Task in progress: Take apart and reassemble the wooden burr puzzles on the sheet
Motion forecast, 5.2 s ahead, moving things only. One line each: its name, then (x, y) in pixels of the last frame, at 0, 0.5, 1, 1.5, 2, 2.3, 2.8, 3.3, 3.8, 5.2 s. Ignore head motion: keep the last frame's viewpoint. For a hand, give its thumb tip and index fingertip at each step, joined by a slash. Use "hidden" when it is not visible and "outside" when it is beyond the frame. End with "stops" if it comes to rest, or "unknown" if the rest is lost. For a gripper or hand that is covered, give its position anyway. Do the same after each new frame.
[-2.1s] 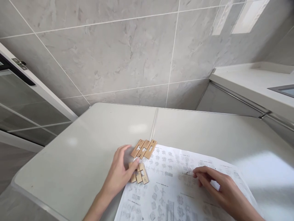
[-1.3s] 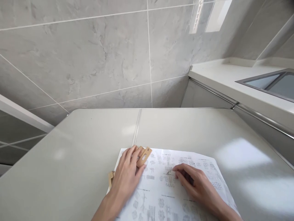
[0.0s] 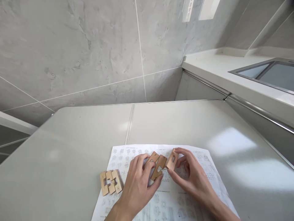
flat wooden plank with closed slot: (172, 160) (174, 159) (177, 163) (174, 171) (171, 174) (170, 175) (169, 180) (166, 187) (167, 185) (143, 164)
flat wooden plank with side notch: (158, 168) (162, 171) (169, 173) (164, 179) (160, 180) (161, 179) (162, 182) (167, 184) (166, 183) (144, 164)
left hand: (158, 173)/(156, 168) (158, 175)/(162, 173) (162, 177)/(160, 191) (158, 174)/(160, 192) (156, 177)/(162, 192) (156, 176)/(162, 190) (158, 177)/(150, 191) (161, 180)/(162, 194) (162, 179)/(160, 193) (138, 162)/(146, 180)
right hand: (171, 167)/(173, 154) (174, 167)/(173, 152) (191, 170)/(171, 154) (188, 189)/(167, 157) (184, 197)/(167, 162) (180, 199)/(168, 163) (176, 206)/(166, 166) (171, 215)/(162, 170) (180, 209)/(163, 166) (168, 183)/(163, 175)

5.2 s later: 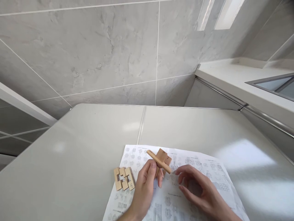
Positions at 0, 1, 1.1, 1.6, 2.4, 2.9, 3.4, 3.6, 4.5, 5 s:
flat wooden plank with closed slot: (159, 161) (159, 156) (159, 156) (160, 158) (161, 158) (160, 157) (164, 161) (168, 163) (169, 167) (172, 172)
flat wooden plank with side notch: (160, 162) (159, 160) (159, 160) (160, 162) (160, 162) (160, 162) (163, 165) (166, 167) (170, 172) (172, 176)
reddish flat wooden plank with T-notch: (167, 161) (174, 176) (175, 175) (175, 178) (175, 180) (177, 183) (187, 168) (189, 160) (184, 176) (179, 176)
left hand: (155, 160)/(161, 177) (159, 159)/(166, 170) (160, 159)/(166, 170) (160, 160)/(167, 170) (160, 160)/(168, 166) (160, 160)/(167, 167) (162, 163)/(166, 175) (167, 167)/(171, 177) (169, 173)/(172, 181) (170, 177)/(180, 184)
right hand: (181, 184)/(176, 176) (180, 184)/(174, 178) (181, 182)/(174, 173) (181, 183)/(174, 174) (178, 184)/(176, 179) (180, 182)/(179, 186) (192, 167)/(186, 173) (196, 163)/(191, 173) (190, 179)/(175, 174) (188, 182)/(175, 173)

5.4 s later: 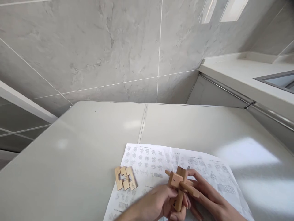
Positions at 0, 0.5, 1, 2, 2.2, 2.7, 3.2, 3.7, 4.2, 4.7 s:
flat wooden plank with closed slot: (182, 184) (184, 185) (185, 188) (194, 159) (205, 157) (219, 162) stops
flat wooden plank with side notch: (181, 187) (182, 188) (183, 188) (194, 159) (204, 157) (217, 161) (218, 161) stops
reddish flat wooden plank with T-notch: (177, 181) (179, 182) (178, 184) (192, 158) (202, 156) (214, 158) (216, 158) stops
pale wooden bar with wide notch: (119, 178) (119, 178) (119, 178) (119, 178) (119, 178) (119, 178) (119, 178) (119, 178) (120, 183) (120, 186)
left hand: (182, 196)/(185, 208) (191, 212)/outside (188, 208)/outside (182, 185)/(178, 212) (188, 195)/outside (196, 211)/outside (199, 213)/outside outside (133, 186)/(127, 163) (133, 185)/(130, 165)
right hand: (191, 184)/(180, 178) (189, 187)/(178, 189) (192, 195)/(181, 198) (197, 167)/(196, 182) (209, 166)/(212, 181) (221, 171)/(222, 174) (223, 171)/(224, 174) (207, 187)/(213, 204) (173, 173)/(176, 182) (174, 174)/(174, 180)

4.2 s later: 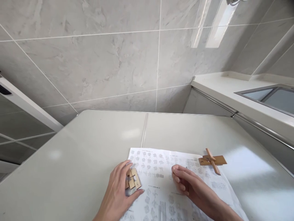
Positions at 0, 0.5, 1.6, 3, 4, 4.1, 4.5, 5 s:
pale notched wooden bar marked 3: (136, 178) (137, 176) (170, 174) (179, 165) (173, 178) stops
pale notched wooden bar marked 1: (131, 181) (131, 181) (165, 173) (163, 167) (169, 178) stops
pale wooden bar with wide notch: (126, 183) (127, 185) (159, 173) (159, 166) (164, 180) stops
left hand: (138, 185)/(133, 164) (138, 184)/(135, 166) (170, 194)/(161, 166) (173, 181)/(164, 159) (180, 199)/(171, 167) stops
right hand: (174, 168)/(177, 177) (174, 169)/(175, 176) (175, 181)/(170, 165) (183, 164)/(182, 178) (175, 180)/(173, 178) (176, 179)/(172, 175) (176, 180)/(173, 177) (176, 180)/(173, 178)

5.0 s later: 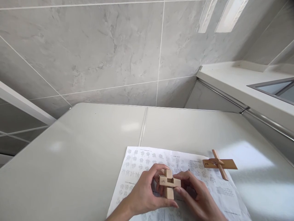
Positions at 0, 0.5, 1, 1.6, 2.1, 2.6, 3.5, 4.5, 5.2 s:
pale notched wooden bar marked 3: (170, 182) (169, 183) (172, 182) (171, 184) (171, 182) (178, 178) (177, 172) (170, 190) (168, 191)
pale notched wooden bar marked 1: (169, 185) (168, 186) (169, 187) (168, 187) (169, 186) (163, 173) (165, 179) (166, 190) (167, 193)
pale wooden bar with wide notch: (163, 189) (162, 189) hidden hidden hidden (159, 177) hidden (151, 159) (151, 159)
left hand: (181, 212)/(171, 174) (181, 213)/(171, 175) (181, 213)/(171, 174) (181, 212)/(170, 176) (181, 210)/(171, 173) (174, 190)/(164, 163) (166, 193)/(167, 170) (178, 214)/(170, 177) (183, 218)/(171, 180)
right hand: (176, 186)/(173, 182) (175, 186)/(172, 182) (178, 185)/(175, 187) (177, 190)/(175, 188) (178, 188)/(175, 182) (185, 183)/(181, 182) (183, 175)/(182, 178) (177, 194)/(174, 191) (175, 196)/(173, 192)

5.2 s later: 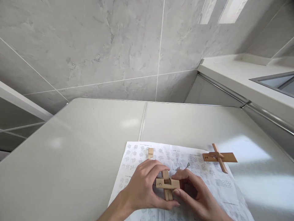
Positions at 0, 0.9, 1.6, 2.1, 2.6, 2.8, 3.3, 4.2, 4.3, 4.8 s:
pale notched wooden bar marked 3: (168, 184) (168, 181) (168, 179) (159, 162) (164, 168) (155, 158) (157, 157) (164, 168) (164, 170) (166, 176)
pale notched wooden bar marked 1: (167, 186) (169, 188) (169, 187) (161, 168) (164, 172) (156, 162) (158, 162) (166, 175) (167, 177) (169, 181)
pale wooden bar with wide notch: (151, 153) (151, 153) (151, 153) (151, 153) (151, 153) (151, 153) (171, 172) (174, 175) (174, 176) (174, 180)
left hand: (182, 210)/(171, 173) (185, 215)/(173, 177) (185, 211)/(174, 174) (175, 185)/(163, 159) (176, 188)/(169, 166) (167, 170)/(162, 155) (169, 173)/(160, 152) (167, 186)/(169, 162) (169, 187)/(170, 163) (172, 191)/(175, 169)
right hand: (175, 189)/(173, 184) (174, 185)/(172, 184) (175, 182)/(172, 180) (177, 175)/(172, 172) (176, 173)/(175, 176) (173, 177)/(171, 164) (173, 176)/(166, 168) (176, 177)/(176, 175) (176, 178)/(176, 176) (174, 184)/(175, 184)

